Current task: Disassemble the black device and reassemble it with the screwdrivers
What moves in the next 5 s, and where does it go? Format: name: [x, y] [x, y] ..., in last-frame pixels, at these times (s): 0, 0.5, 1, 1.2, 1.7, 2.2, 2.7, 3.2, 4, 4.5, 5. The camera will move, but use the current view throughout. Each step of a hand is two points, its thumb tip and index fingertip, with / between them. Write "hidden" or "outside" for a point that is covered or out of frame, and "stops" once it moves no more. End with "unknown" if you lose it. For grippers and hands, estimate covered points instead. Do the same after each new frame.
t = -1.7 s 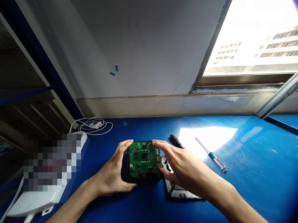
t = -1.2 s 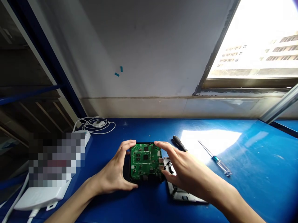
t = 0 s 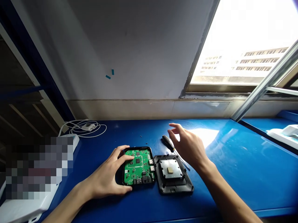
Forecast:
black device cover with label and metal plate: [173, 173] [173, 173] [173, 173] [173, 173] [173, 173] [173, 173] [158, 151] [149, 149] [151, 154] [156, 163] [153, 164]
left hand: [127, 188]/[133, 160] [129, 190]/[135, 161] [129, 192]/[136, 162] [128, 191]/[135, 160] [151, 192]/[157, 157] [156, 187]/[161, 151] [143, 161]/[152, 132] [135, 159]/[143, 133] [139, 162]/[148, 139] [156, 179]/[159, 144] [156, 179]/[154, 141]
right hand: [168, 130]/[168, 125] [164, 140]/[166, 136] [166, 140]/[165, 130] [166, 139]/[165, 129] [165, 143]/[165, 133] [164, 138]/[166, 127] [161, 157]/[162, 132] [155, 166]/[157, 129] [156, 172]/[169, 134] [155, 196]/[169, 141] [150, 196]/[163, 146]

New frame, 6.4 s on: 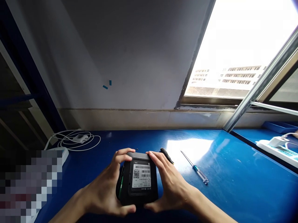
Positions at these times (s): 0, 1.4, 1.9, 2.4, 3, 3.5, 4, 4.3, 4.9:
left hand: [131, 212]/[131, 160] [123, 207]/[131, 168] [125, 210]/[133, 169] [124, 209]/[132, 171] [125, 207]/[133, 171] [126, 208]/[132, 171] [126, 209]/[132, 171] [125, 210]/[132, 170] [127, 209]/[132, 168]
right hand: [145, 210]/[149, 153] [144, 214]/[141, 154] [142, 215]/[139, 155] [140, 216]/[139, 156] [140, 217]/[138, 156] [140, 218]/[138, 157] [139, 221]/[137, 159] [138, 214]/[139, 160] [137, 215]/[138, 162]

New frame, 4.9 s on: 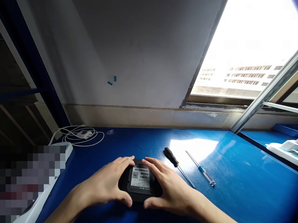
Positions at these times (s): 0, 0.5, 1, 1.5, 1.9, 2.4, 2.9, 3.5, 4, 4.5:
left hand: [130, 207]/[135, 166] [131, 208]/[136, 166] [131, 207]/[137, 166] [135, 208]/[139, 168] [135, 208]/[139, 168] [134, 209]/[138, 166] [136, 206]/[138, 165] stops
right hand: [141, 213]/[142, 160] [142, 213]/[142, 159] [142, 211]/[141, 160] [141, 210]/[141, 159] [143, 209]/[142, 159] [142, 207]/[143, 159] [142, 209]/[143, 157] stops

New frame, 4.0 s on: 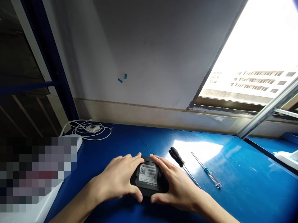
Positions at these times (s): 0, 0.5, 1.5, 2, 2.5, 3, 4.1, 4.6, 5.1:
black and yellow screwdriver: [183, 165] [183, 165] [183, 165] [183, 165] [183, 165] [183, 165] [172, 149] [181, 149] [179, 151]
tiny screw: hidden hidden hidden hidden hidden hidden [155, 153] [160, 162] [161, 162]
left hand: [144, 202]/[145, 164] [144, 201]/[145, 165] [145, 200]/[144, 165] [146, 199]/[143, 158] [142, 203]/[145, 162] [145, 197]/[144, 160] outside/[165, 184] [146, 208]/[151, 167] [152, 207]/[152, 165]
right hand: [149, 205]/[150, 156] [150, 205]/[149, 156] [148, 203]/[149, 157] [148, 206]/[148, 157] [148, 206]/[148, 158] [166, 154]/[168, 143] [176, 150]/[179, 141] [190, 143]/[192, 132] [189, 146]/[191, 133]

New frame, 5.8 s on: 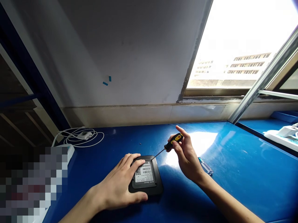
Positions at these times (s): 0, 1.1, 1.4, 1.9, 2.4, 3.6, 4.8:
black and yellow screwdriver: [168, 146] [153, 147] [150, 151] [162, 142] [166, 150] [165, 154] [164, 145]
tiny screw: [133, 155] [133, 155] [132, 155] [141, 150] [150, 172] [153, 180] hidden
left hand: [145, 201]/[146, 164] outside/[160, 182] outside/[160, 180] outside/[157, 174] [142, 203]/[145, 160] [143, 202]/[145, 159] [154, 210]/[158, 184]
right hand: [174, 140]/[175, 127] [160, 148]/[166, 143] [158, 151]/[164, 146] [173, 138]/[175, 132] [173, 139]/[171, 131] [169, 142]/[168, 132] [171, 140]/[174, 131]

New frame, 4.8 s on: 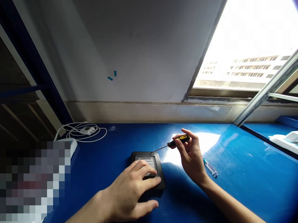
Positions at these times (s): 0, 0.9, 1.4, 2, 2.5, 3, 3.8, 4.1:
black and yellow screwdriver: [171, 144] [160, 141] [160, 148] [162, 142] [166, 141] [165, 144] stops
tiny screw: [143, 141] [143, 141] [143, 141] [143, 141] [148, 144] [147, 149] [147, 151] [147, 152]
left hand: [158, 209]/[162, 183] [160, 195]/[163, 189] [134, 148]/[135, 151] [138, 153]/[138, 156] [138, 154]/[138, 157] [138, 156]/[138, 157] stops
right hand: [177, 139]/[181, 131] [163, 142]/[168, 139] [165, 145]/[166, 142] [166, 142]/[168, 139] [169, 140]/[172, 137] [169, 141]/[172, 138] stops

